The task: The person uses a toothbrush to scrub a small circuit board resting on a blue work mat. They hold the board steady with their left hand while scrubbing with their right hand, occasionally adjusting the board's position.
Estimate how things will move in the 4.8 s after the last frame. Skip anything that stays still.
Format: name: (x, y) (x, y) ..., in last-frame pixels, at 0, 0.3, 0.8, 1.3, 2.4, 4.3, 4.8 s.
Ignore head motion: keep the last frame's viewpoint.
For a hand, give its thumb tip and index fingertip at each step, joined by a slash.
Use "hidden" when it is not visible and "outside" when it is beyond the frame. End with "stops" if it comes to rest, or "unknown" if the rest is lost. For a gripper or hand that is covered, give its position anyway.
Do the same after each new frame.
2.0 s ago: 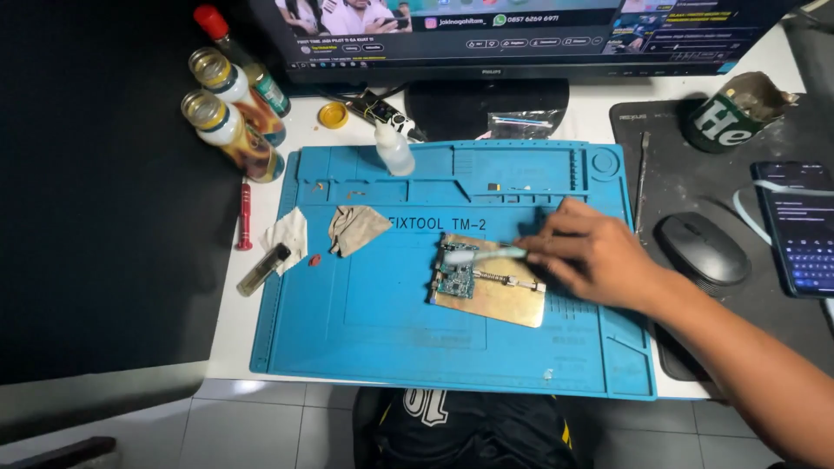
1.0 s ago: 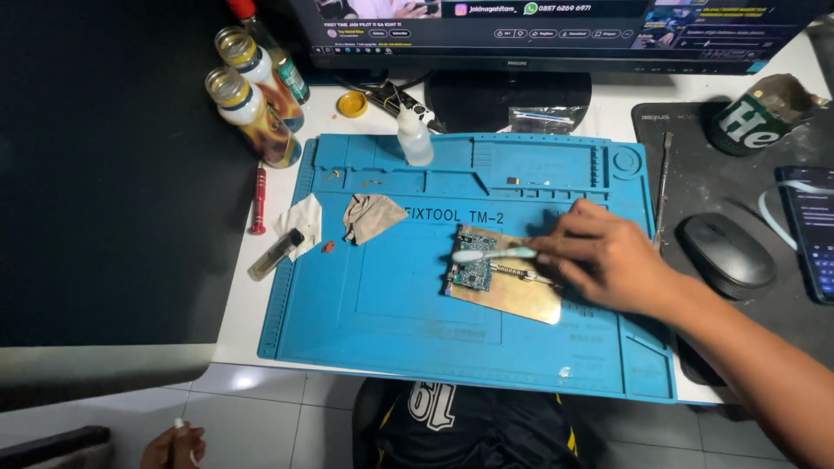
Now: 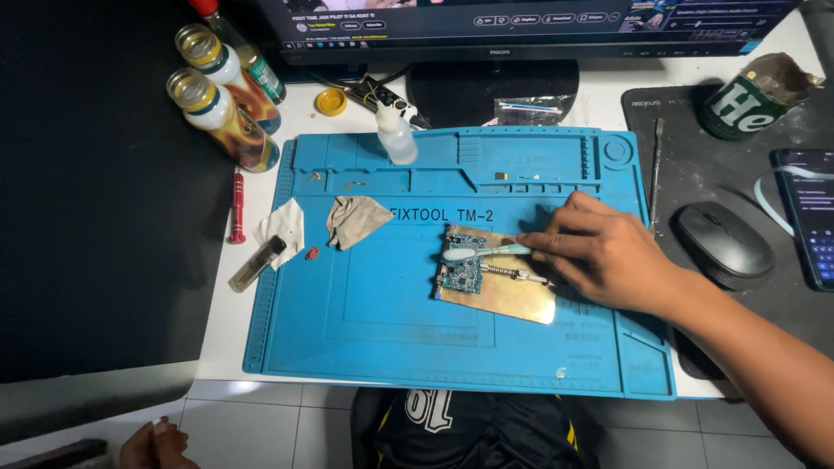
white and green toothbrush: (500, 250) (503, 246) (505, 243) (504, 248) (502, 257) (501, 271) (506, 242)
white cigarette: (164, 423) (164, 428) (125, 451) (170, 418) (131, 406) hidden hidden
left hand: (177, 416)/(181, 429) (162, 422)/(161, 424) (141, 450)/(137, 445) (186, 394)/(168, 393) (181, 414)/(152, 392) unknown

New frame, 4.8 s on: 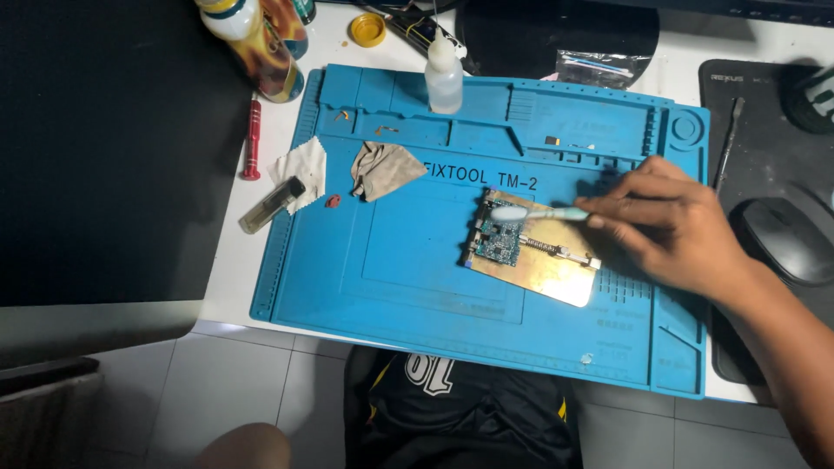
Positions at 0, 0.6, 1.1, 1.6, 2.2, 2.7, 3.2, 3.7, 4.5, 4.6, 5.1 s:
white and green toothbrush: (550, 214) (550, 219) (555, 216) (549, 228) (541, 232) (540, 233) (551, 221) (542, 224) (542, 226) (536, 240) (551, 228)
translucent lighter with black top: (271, 205) (271, 205) (288, 197) (305, 237) (363, 319) outside hidden hidden hidden hidden hidden
right hand: (590, 228)/(574, 205) (596, 229)/(579, 206) (601, 228)/(582, 205) (593, 239)/(574, 216) (588, 241)/(567, 220) (588, 240)/(567, 221) (594, 235)/(575, 213) (590, 238)/(569, 214) (588, 241)/(568, 222) (588, 244)/(568, 226) (597, 239)/(577, 223)

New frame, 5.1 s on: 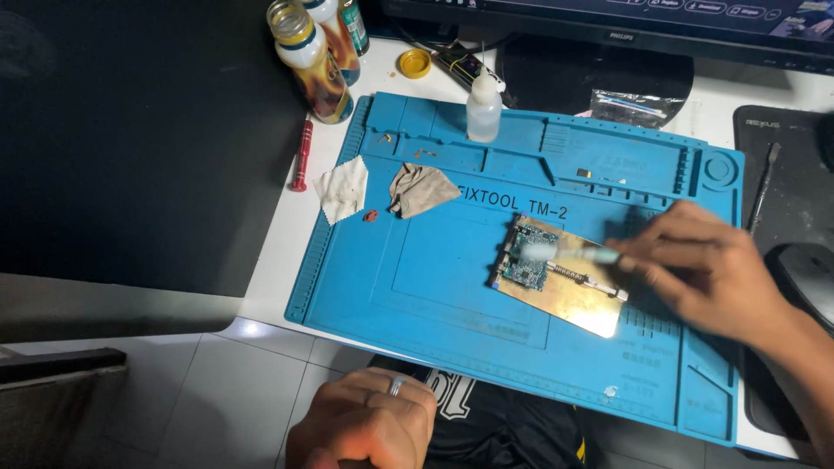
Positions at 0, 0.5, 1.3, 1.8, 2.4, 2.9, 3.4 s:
white and green toothbrush: (581, 254) (577, 256) (579, 251) (582, 251) (591, 252) (599, 238) (588, 238)
left hand: (356, 432)/outside (295, 239)/(289, 232) (468, 450)/(485, 403) (477, 463)/(490, 408) (549, 405)/(549, 392) (584, 403)/(582, 402) (592, 377)/(576, 356)

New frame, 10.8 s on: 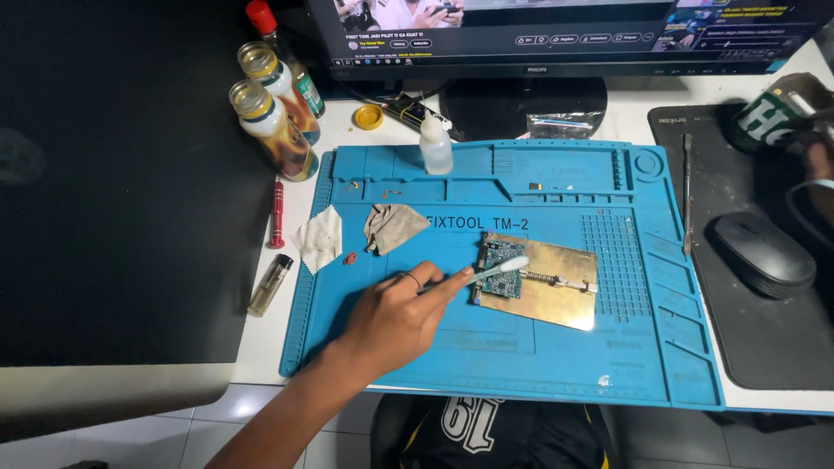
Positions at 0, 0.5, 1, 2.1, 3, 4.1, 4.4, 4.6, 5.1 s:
white and green toothbrush: (476, 276) (479, 279) (488, 298) (556, 225) (541, 269) (546, 253) (545, 256) (543, 260) (535, 261)
left hand: (443, 291)/(467, 274) (439, 287)/(466, 276) (446, 302)/(476, 288) (476, 307)/(514, 228) (479, 311)/(509, 245) (483, 312)/(512, 245) (480, 303)/(508, 237) stops

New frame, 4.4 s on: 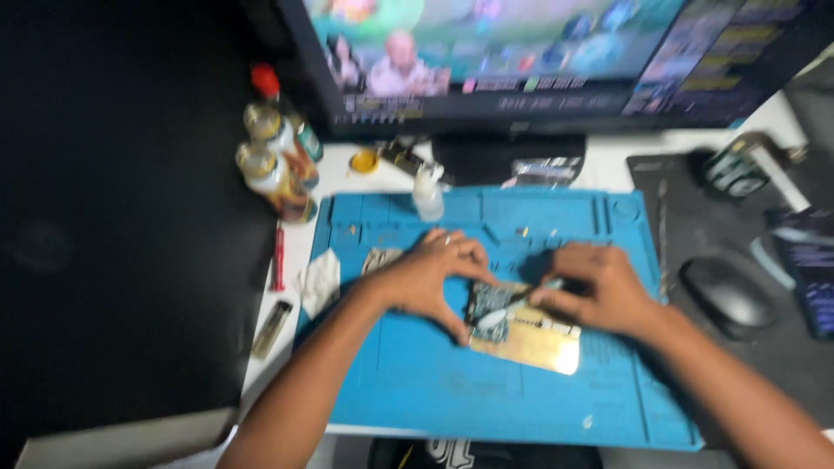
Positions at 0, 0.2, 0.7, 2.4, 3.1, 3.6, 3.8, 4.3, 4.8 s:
left hand: (461, 351)/(487, 285) (461, 356)/(485, 292) (463, 354)/(486, 292) (427, 447)/(443, 432) (429, 454)/(441, 455) (495, 370)/(507, 285) (485, 381)/(507, 276) (476, 378)/(499, 292) (473, 376)/(491, 300)
right hand: (529, 296)/(542, 286) (527, 302)/(539, 294) (520, 302)/(531, 295) (526, 297)/(534, 293) (526, 303)/(529, 296) (526, 304)/(532, 304) stops

